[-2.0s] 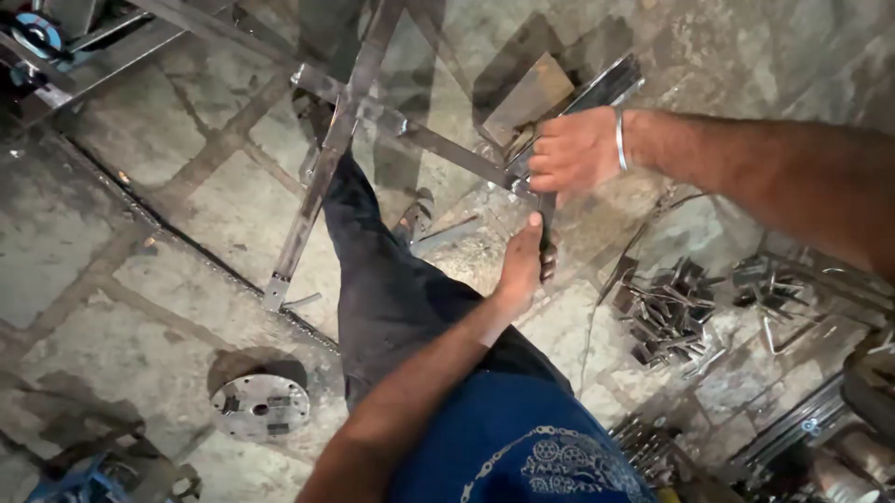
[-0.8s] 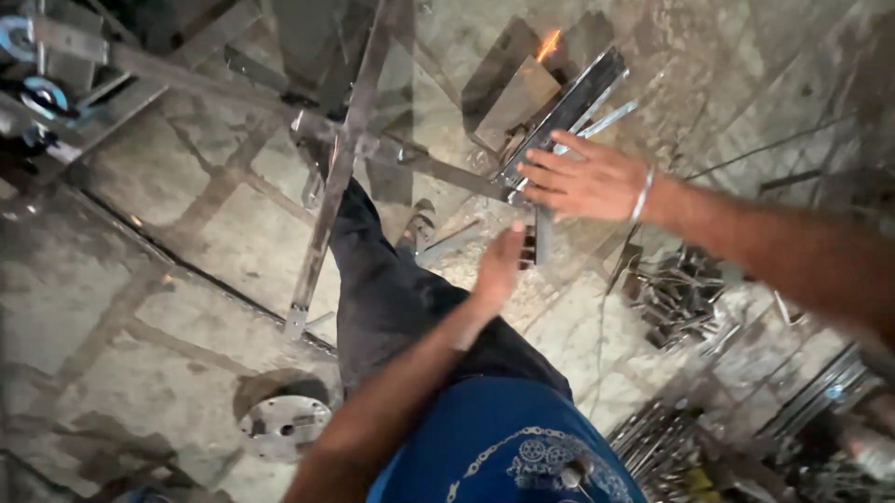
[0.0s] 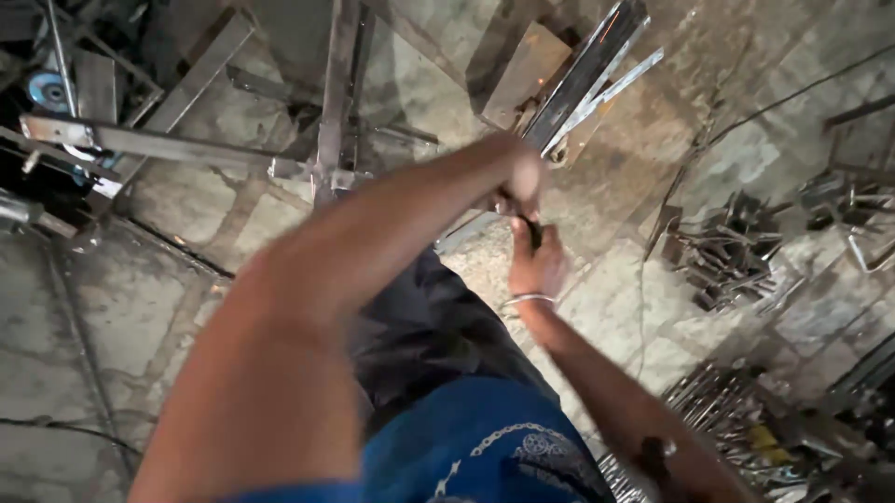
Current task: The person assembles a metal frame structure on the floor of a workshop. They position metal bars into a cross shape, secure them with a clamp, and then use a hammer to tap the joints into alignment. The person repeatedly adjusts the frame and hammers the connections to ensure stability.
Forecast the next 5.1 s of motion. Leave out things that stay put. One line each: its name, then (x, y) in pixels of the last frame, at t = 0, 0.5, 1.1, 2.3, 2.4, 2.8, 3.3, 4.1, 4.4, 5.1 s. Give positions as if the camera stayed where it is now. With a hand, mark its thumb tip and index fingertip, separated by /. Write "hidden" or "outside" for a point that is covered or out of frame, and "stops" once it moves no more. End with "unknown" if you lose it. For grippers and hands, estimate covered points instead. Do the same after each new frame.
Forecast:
flat metal bar handle (tap wrench): (522, 210) (530, 205) (534, 199) (515, 190) (519, 193) (532, 172) (511, 197) (540, 183) (557, 175) (531, 203)
left hand: (533, 222)/(514, 218) (514, 167)/(497, 166) (527, 208)/(542, 233) (306, 199)/(301, 212) (314, 199)/(299, 217) (324, 197)/(311, 221) (327, 203)/(313, 226) (332, 199)/(319, 222) (333, 202)/(322, 224) (325, 217)/(313, 238)
right hand: (506, 224)/(531, 234) (543, 222)/(557, 172) (544, 206)/(538, 181) (528, 196)/(521, 161) (535, 204)/(529, 168) (516, 176)/(537, 192) (517, 221)/(508, 154) (516, 193)/(545, 184) (552, 163)/(558, 177) (551, 216)/(533, 185)

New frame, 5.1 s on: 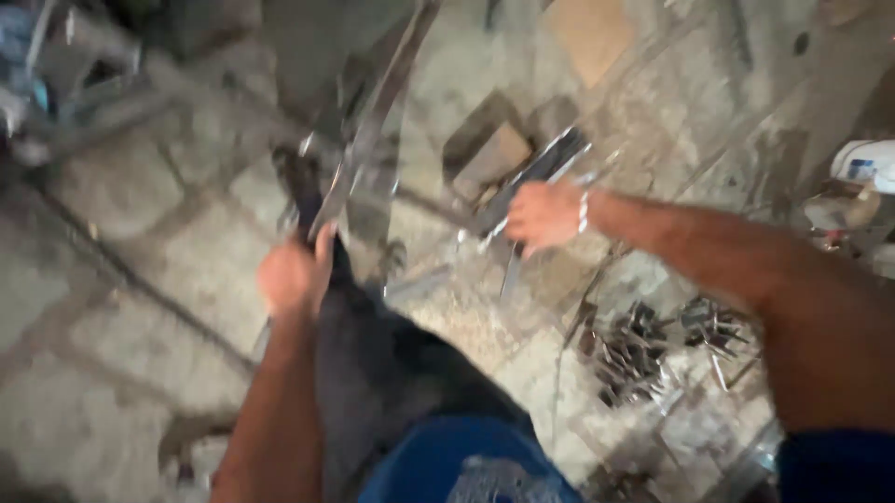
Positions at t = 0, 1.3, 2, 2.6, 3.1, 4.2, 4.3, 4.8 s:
flat metal bar handle (tap wrench): (517, 246) (507, 259) (503, 260) (513, 240) (523, 249) (526, 242) (529, 245) (533, 232)
left hand: (330, 227)/(306, 248) (315, 229)/(293, 246) (318, 235)/(294, 254) (328, 215)/(300, 242) (336, 218)/(303, 243) (341, 216)/(312, 243) stops
right hand: (533, 258)/(521, 231) (522, 293)/(498, 242) (501, 274)/(517, 244) (509, 251)/(538, 212) (535, 254)/(522, 225) (538, 251)/(530, 217) (537, 256)/(541, 225) (508, 284)/(524, 245)

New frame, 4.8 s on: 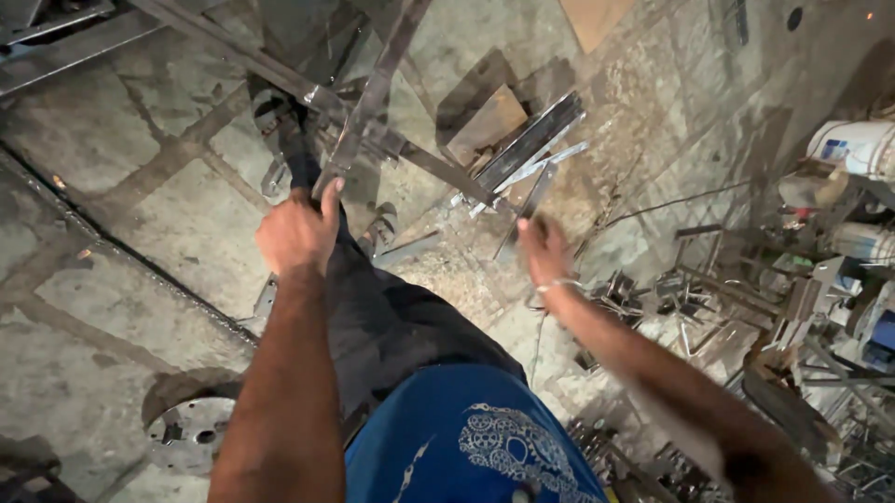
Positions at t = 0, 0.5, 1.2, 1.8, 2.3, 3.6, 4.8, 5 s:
flat metal bar handle (tap wrench): (527, 212) (533, 222) (514, 237) (488, 219) (508, 232) (524, 227) (525, 220) (526, 219)
left hand: (338, 185)/(307, 210) (347, 183)/(313, 209) (324, 200)/(296, 220) (329, 193)/(303, 215) (329, 199)/(302, 222) (339, 197)/(305, 222) stops
right hand: (501, 263)/(518, 224) (521, 229)/(541, 208) (522, 263)/(497, 221) (480, 210)/(481, 216) (506, 260)/(519, 235) (536, 243)/(561, 197) (511, 229)/(529, 227) (522, 244)/(540, 233)

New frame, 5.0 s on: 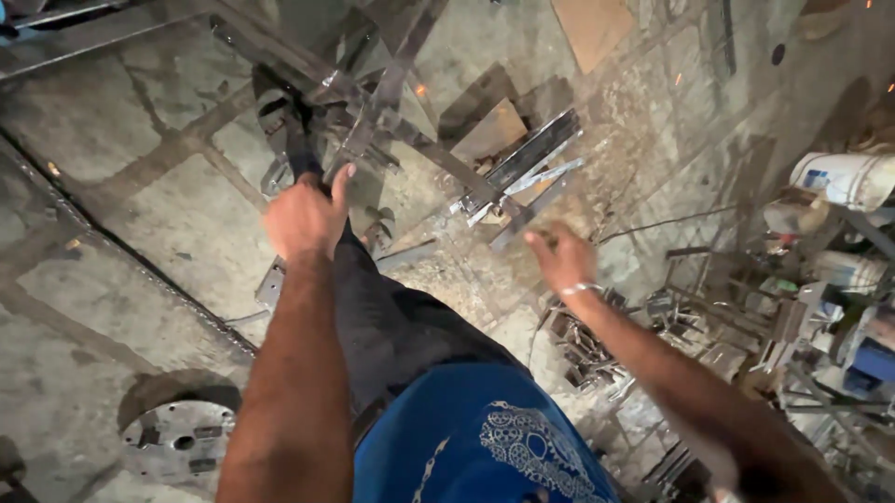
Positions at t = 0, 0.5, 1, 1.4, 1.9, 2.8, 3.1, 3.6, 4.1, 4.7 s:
right hand: (525, 236)/(541, 228) (502, 224)/(532, 226) (529, 222)/(542, 176) (501, 211)/(498, 230) (528, 225)/(523, 183) (515, 212)/(538, 195) (478, 237)/(493, 226) (507, 227)/(524, 230) (508, 238)/(522, 181) (506, 252)/(528, 223)

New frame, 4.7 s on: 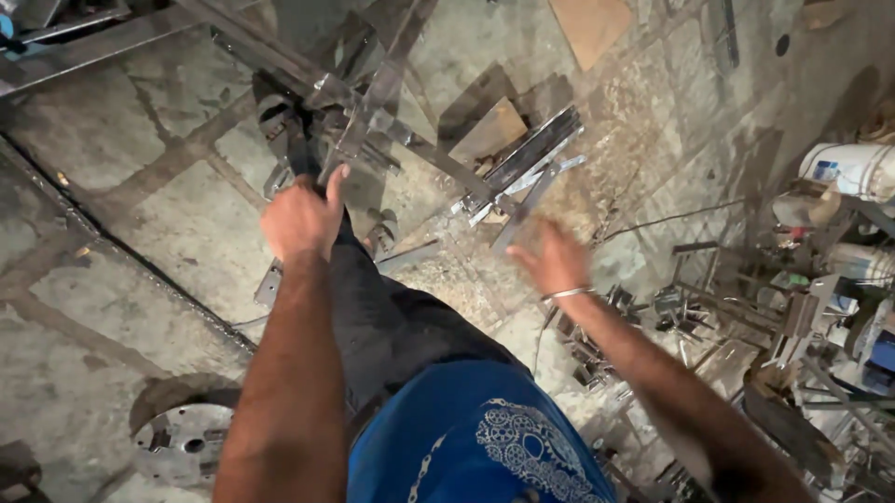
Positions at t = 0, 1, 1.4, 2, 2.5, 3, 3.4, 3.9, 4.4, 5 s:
flat metal bar handle (tap wrench): (523, 211) (509, 207) (505, 200) (499, 230) (480, 211) (444, 205) (450, 211) (435, 212) (428, 198) (462, 208)
left hand: (345, 171)/(312, 197) (335, 168)/(307, 191) (338, 157)/(312, 177) (339, 208)/(317, 222) (186, 164)/(180, 181) (401, 207)/(380, 209) (449, 220)/(423, 212) (421, 322)/(427, 317) (409, 238)/(393, 218) (441, 194)/(423, 166)
right hand: (506, 254)/(527, 224) (494, 201)/(526, 180) (501, 217)/(496, 186) (492, 226)/(498, 222) (517, 235)/(483, 217) (494, 277)/(481, 249) (480, 208)/(478, 226) (459, 275)/(460, 269) (462, 186)/(451, 203) (479, 250)/(493, 239)

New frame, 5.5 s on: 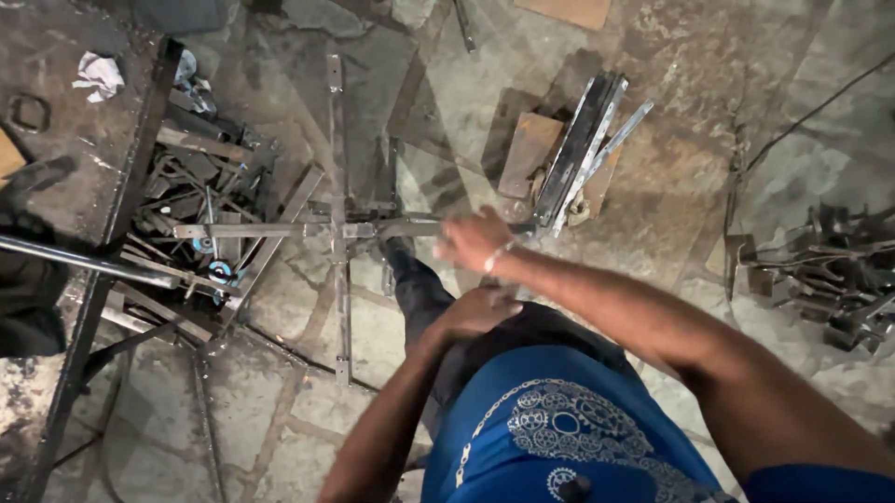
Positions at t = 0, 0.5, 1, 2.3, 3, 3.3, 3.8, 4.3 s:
left hand: (515, 308)/(514, 284) (471, 246)/(456, 221) (523, 305)/(525, 276) (420, 245)/(416, 237) (466, 292)/(475, 289) (459, 242)/(452, 228) (485, 323)/(488, 327) (468, 254)/(449, 230)
right hand: (436, 253)/(451, 233) (547, 212)/(561, 227) (433, 271)/(428, 237) (575, 202)/(591, 194) (520, 260)/(519, 252) (520, 227)/(537, 220) (494, 282)/(504, 270) (517, 205)/(530, 226)

